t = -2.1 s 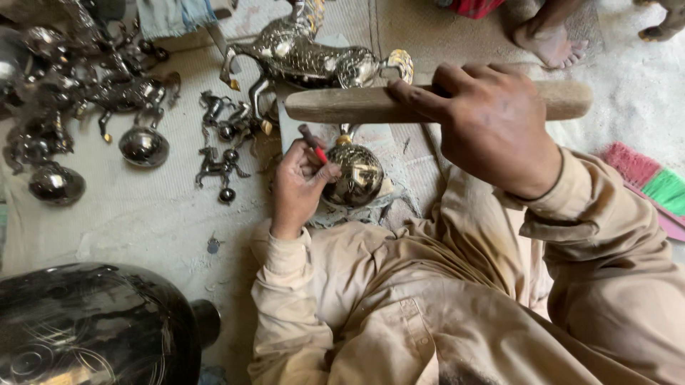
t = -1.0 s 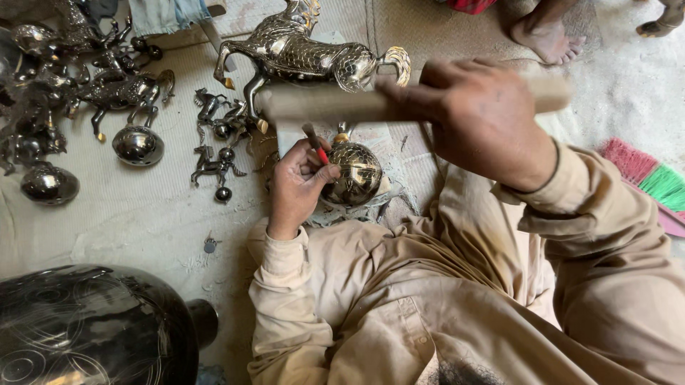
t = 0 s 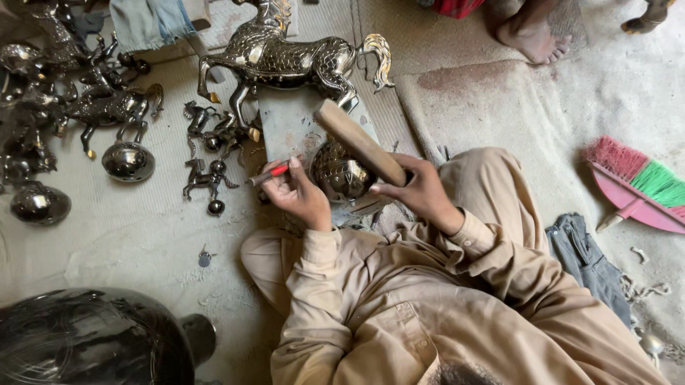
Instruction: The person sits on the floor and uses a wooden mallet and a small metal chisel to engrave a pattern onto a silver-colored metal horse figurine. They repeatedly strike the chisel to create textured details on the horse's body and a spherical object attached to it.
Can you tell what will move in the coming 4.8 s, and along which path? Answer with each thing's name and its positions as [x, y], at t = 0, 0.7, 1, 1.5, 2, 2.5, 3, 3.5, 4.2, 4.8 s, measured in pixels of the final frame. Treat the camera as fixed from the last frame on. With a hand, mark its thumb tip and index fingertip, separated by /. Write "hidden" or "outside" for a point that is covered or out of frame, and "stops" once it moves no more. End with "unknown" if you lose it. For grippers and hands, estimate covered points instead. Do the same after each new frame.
wooden mallet stick: [366, 148] [352, 93] [389, 92] [393, 82] [391, 129] [387, 119] [409, 93] [390, 102] [441, 134] [469, 118]
small metal chisel with red band: [275, 172] [309, 159] [303, 158] [303, 164] [319, 172] [311, 153] [319, 153] [324, 157] [336, 161] [323, 143]
left hand: [292, 163]/[279, 164] [329, 172]/[317, 148] [326, 171]/[311, 154] [327, 172]/[311, 160] [321, 167]/[306, 155] [331, 162]/[316, 147] [339, 160]/[325, 151] [344, 164]/[330, 156] [352, 169]/[341, 161] [344, 158]/[330, 136]
right hand: [374, 190]/[381, 156] [408, 119]/[381, 74] [386, 93]/[335, 79] [367, 94]/[313, 75] [394, 124]/[342, 103] [391, 123]/[331, 96] [382, 106]/[331, 82] [387, 106]/[338, 87] [444, 125]/[403, 113] [469, 111]/[423, 90]

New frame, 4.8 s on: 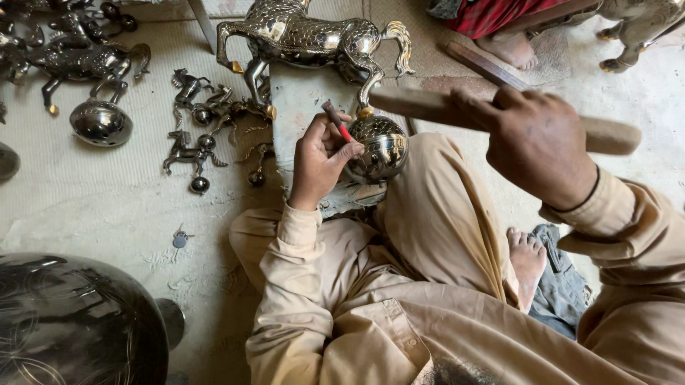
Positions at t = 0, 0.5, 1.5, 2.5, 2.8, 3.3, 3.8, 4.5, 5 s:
wooden mallet stick: [501, 118] [492, 102] [470, 95] [476, 104] [475, 109] [511, 126] [439, 65] [451, 70] [461, 73]
small metal chisel with red band: [341, 127] [352, 130] [348, 132] [350, 140] [350, 143] [351, 147] [327, 134] stops
left hand: [362, 145]/[349, 121] [367, 148]/[361, 126] [368, 149]/[358, 129] [369, 153]/[359, 141] [368, 154]/[356, 143] [365, 155]/[354, 140] [351, 140]/[330, 124] [351, 143]/[331, 127] [352, 146]/[335, 130]
right hand: [500, 111]/[460, 84] [471, 85]/[443, 64] [477, 95]/[439, 70] [464, 102]/[441, 68] [477, 115]/[447, 86] [486, 121]/[451, 98] [440, 72]/[401, 38] [386, 83]/[361, 47] [400, 90]/[368, 47]

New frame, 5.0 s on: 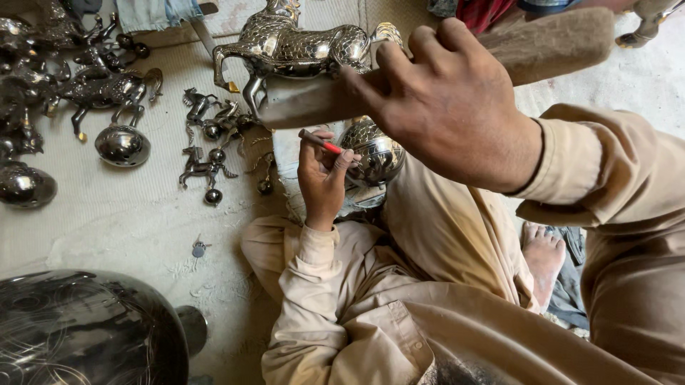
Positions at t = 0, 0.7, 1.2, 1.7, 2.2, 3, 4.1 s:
wooden mallet stick: [439, 75] [418, 94] [439, 103] [484, 120] [518, 150] [573, 202] [487, 86]
small metal chisel with red band: [329, 145] [333, 149] [338, 153] [348, 161] [261, 197] [305, 180] [339, 168]
left hand: [350, 152]/[332, 138] [355, 154]/[338, 144] [357, 158]/[343, 150] [358, 165]/[349, 158] [272, 192]/[266, 187] [319, 180]/[307, 166] [359, 171]/[335, 155]
right hand: [381, 97]/[345, 60] [388, 114]/[356, 75] [420, 117]/[380, 85] [447, 127]/[416, 101] [505, 175]/[531, 154] [530, 217]/[567, 210] [490, 139]/[496, 93]

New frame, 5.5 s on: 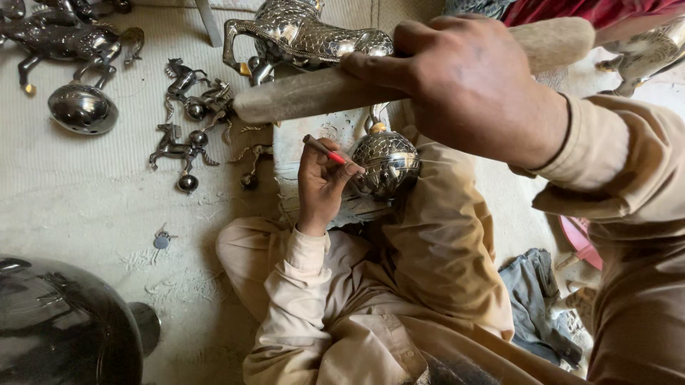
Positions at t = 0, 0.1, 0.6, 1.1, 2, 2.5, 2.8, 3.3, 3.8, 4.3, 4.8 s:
wooden mallet stick: [412, 73] [427, 69] [382, 74] [422, 67] [416, 72] [427, 69] [412, 83] [464, 125] [443, 99] [452, 98] [459, 96]
small metal chisel with red band: [333, 155] [332, 155] [330, 155] [336, 156] [336, 160] [337, 160] [339, 167] [354, 180] [335, 156] [341, 159] [343, 161]
left hand: [355, 165]/[337, 146] [353, 164]/[336, 149] [349, 162]/[333, 143] [358, 166]/[341, 151] [357, 169]/[343, 154] [359, 168]/[344, 158] [360, 174]/[344, 168] [369, 184]/[365, 182] [355, 165]/[338, 148] [359, 167]/[348, 150] [359, 169]/[348, 153]
right hand: [412, 70]/[353, 65] [405, 77]/[352, 71] [369, 85]/[341, 71] [385, 91]/[333, 69] [389, 96]/[371, 77] [374, 105]/[386, 88] [380, 108]/[337, 83] [410, 146]/[368, 127] [428, 106]/[380, 87] [409, 107]/[370, 81] [404, 116]/[366, 89]

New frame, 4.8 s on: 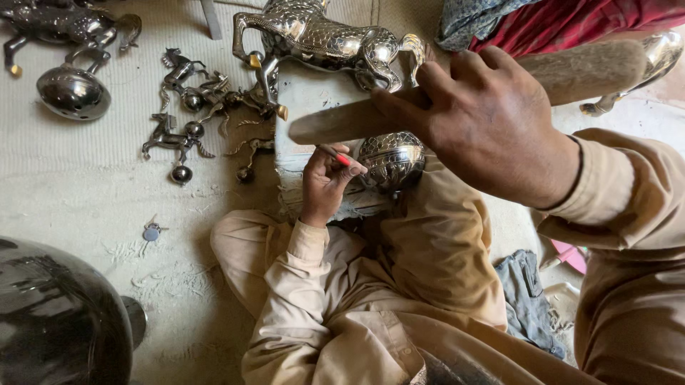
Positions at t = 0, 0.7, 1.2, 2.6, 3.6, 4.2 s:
wooden mallet stick: [466, 96] [464, 98] [425, 106] [424, 66] [378, 62] [400, 66]
left hand: [357, 166]/[345, 151] [356, 168]/[341, 156] [355, 171]/[345, 163] [348, 160]/[332, 147] [349, 162]/[333, 151] [352, 163]/[335, 154]
right hand: [411, 113]/[377, 85] [410, 116]/[375, 89] [408, 117]/[370, 91] [384, 82]/[343, 55] [336, 108]/[343, 88] [336, 111]/[346, 85]

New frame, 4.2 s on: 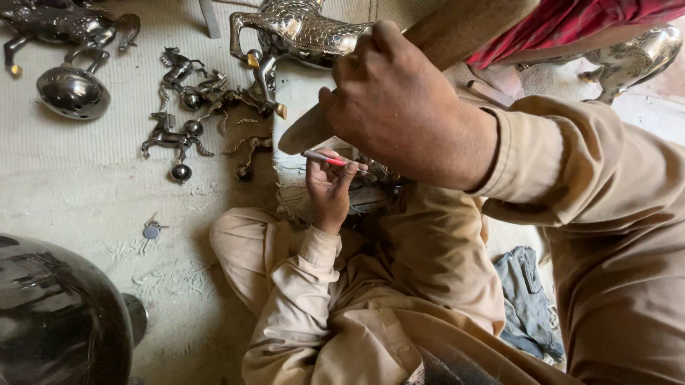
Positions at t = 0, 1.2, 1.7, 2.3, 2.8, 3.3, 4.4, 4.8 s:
wooden mallet stick: [401, 66] [442, 112] [495, 138] hidden hidden hidden hidden hidden
small metal chisel with red band: [332, 160] [338, 168] [327, 171] [261, 139] [240, 73] [235, 48] [437, 122] [408, 114]
large engraved silver horse figurine on a ball: [321, 43] [321, 43] [321, 43] [321, 43] [337, 40] [335, 45] [407, 187] [407, 169]
left hand: [353, 163]/[336, 154] [354, 172]/[343, 167] [346, 169]/[344, 168] [262, 137]/[273, 137] [237, 69]/[252, 74] [230, 41]/[244, 50] [449, 117]/[444, 127] [408, 126]/[413, 123]
right hand: [338, 111]/[347, 85] [388, 152]/[350, 112] [442, 144]/[418, 115] [476, 192]/[478, 177] [369, 82]/[375, 41] [366, 85]/[388, 49] [404, 211]/[405, 186] [402, 200]/[399, 187]

